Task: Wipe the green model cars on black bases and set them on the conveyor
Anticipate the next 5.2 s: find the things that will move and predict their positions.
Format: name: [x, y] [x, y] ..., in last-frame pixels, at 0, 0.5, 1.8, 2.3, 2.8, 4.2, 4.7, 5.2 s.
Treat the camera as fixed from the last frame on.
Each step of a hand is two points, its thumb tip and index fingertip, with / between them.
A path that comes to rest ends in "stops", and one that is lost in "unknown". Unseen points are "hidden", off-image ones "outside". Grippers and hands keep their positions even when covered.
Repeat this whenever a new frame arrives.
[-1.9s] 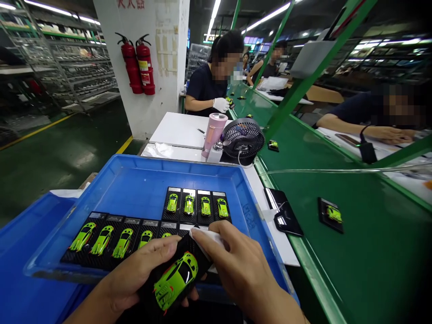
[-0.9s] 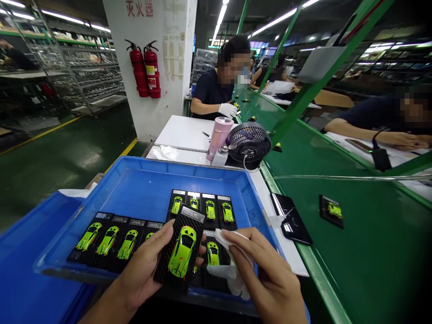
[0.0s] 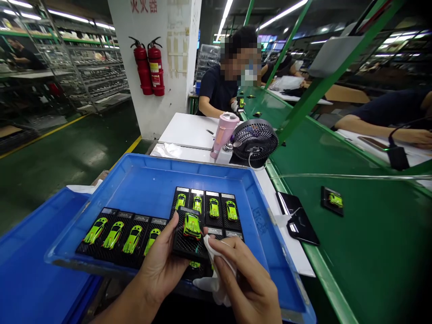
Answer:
green model car on black base: [191, 230] [191, 234] hidden [399, 262] stops
green model car on black base: [180, 201] [180, 201] [180, 201] [180, 202] [169, 194] [169, 188] [206, 240] [200, 236]
white wiping cloth: [219, 272] [216, 271] hidden hidden [318, 246] [242, 196] [230, 244] [249, 252]
left hand: [182, 215]/[196, 212] [180, 218]/[193, 216] [180, 205]/[181, 190] [185, 204]/[180, 196] [168, 198]/[165, 189] [169, 174]/[168, 183] [196, 222]/[194, 221] [191, 215]/[189, 207]

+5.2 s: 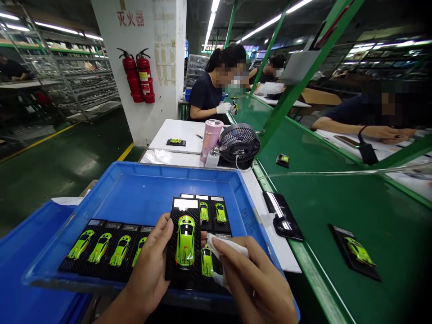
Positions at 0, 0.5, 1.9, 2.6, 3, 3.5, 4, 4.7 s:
green model car on black base: [185, 241] [186, 245] [179, 288] [170, 245] [175, 237] [178, 233] [179, 236] [172, 232]
white wiping cloth: [226, 252] [213, 286] [210, 241] [238, 240] [200, 258] [224, 258] [207, 253] [225, 270]
left hand: [175, 220]/[174, 213] [175, 221]/[180, 210] [184, 246]/[202, 257] [168, 220]/[187, 222] [173, 216]/[190, 210] [170, 216]/[185, 211] [173, 223]/[185, 221] [166, 220]/[171, 214]
right hand: [228, 262]/[214, 238] [218, 274]/[204, 258] [223, 251]/[197, 244] [242, 249]/[225, 237] [205, 256]/[189, 237] [227, 253]/[213, 236] [213, 252]/[199, 232] [225, 250]/[214, 239]

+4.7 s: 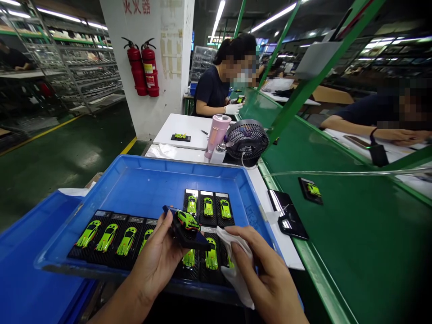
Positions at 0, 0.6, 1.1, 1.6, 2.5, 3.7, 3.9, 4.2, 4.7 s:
green model car on black base: [186, 225] [251, 246] [409, 280] stops
green model car on black base: [192, 204] [192, 204] [192, 204] [189, 200] [166, 173] [197, 256] [196, 251] [196, 241] [189, 240]
white wiping cloth: [236, 264] [275, 316] [305, 271] [330, 235] [230, 165] [208, 254] [219, 257] [222, 259] [226, 264]
left hand: [175, 213]/[178, 207] [190, 215]/[194, 192] [177, 204]/[202, 190] [166, 199]/[191, 187] [165, 192]/[172, 171] [177, 206]/[194, 204] [173, 201]/[197, 205] [176, 201]/[202, 205] [175, 202]/[198, 206]
right hand: [235, 245]/[225, 234] [274, 266]/[265, 254] unknown

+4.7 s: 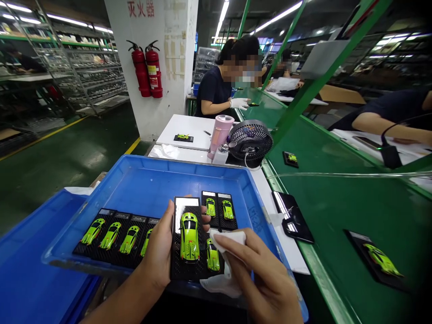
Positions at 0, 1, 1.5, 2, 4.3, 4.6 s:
green model car on black base: [188, 238] [189, 233] [189, 232] [183, 225] hidden [184, 230]
white wiping cloth: [226, 264] [219, 261] [232, 268] [200, 288] [194, 288] [196, 285]
left hand: [176, 202]/[199, 206] [179, 210]/[190, 214] [172, 203]/[178, 199] [162, 205]/[163, 188] unknown
right hand: [229, 258]/[213, 238] [223, 264]/[209, 238] [236, 268]/[214, 246] [208, 282]/[194, 260] [188, 305]/outside [192, 298]/outside

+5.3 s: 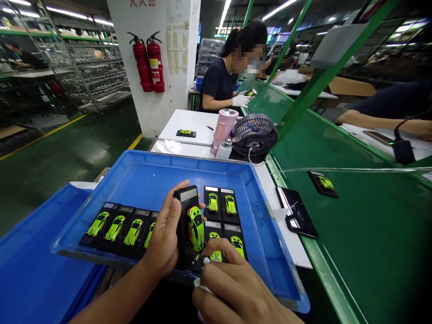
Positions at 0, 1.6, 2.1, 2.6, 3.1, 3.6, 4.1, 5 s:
green model car on black base: [194, 229] hidden [187, 221] [178, 216] [181, 222] [192, 224] [196, 224] [198, 228]
white wiping cloth: [202, 281] hidden [185, 292] [203, 299] [227, 290] hidden hidden [221, 253]

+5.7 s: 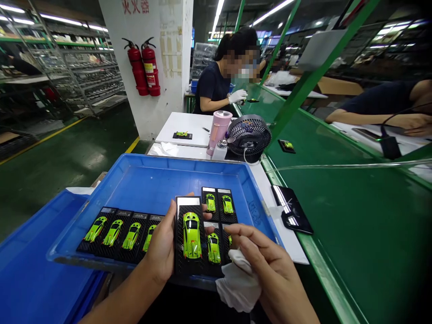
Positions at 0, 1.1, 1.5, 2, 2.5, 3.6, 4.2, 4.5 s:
green model car on black base: [191, 236] [176, 230] [175, 225] [177, 228] [171, 220] [166, 217] [182, 232] [187, 225]
white wiping cloth: [238, 282] [265, 256] [249, 238] [248, 234] [247, 175] [227, 150] [195, 240] [232, 247]
left hand: [178, 199]/[195, 196] [166, 200]/[189, 202] [167, 198]/[188, 200] [169, 198]/[189, 202] [168, 194]/[183, 197] [158, 196]/[175, 194] [168, 203]/[189, 203] [176, 202]/[193, 203]
right hand: [238, 239]/[225, 232] [270, 209]/[272, 204] [273, 220]/[267, 216] [249, 230]/[248, 238] [250, 153]/[243, 158] [229, 140]/[224, 137] [205, 249]/[189, 231] [233, 238]/[224, 227]

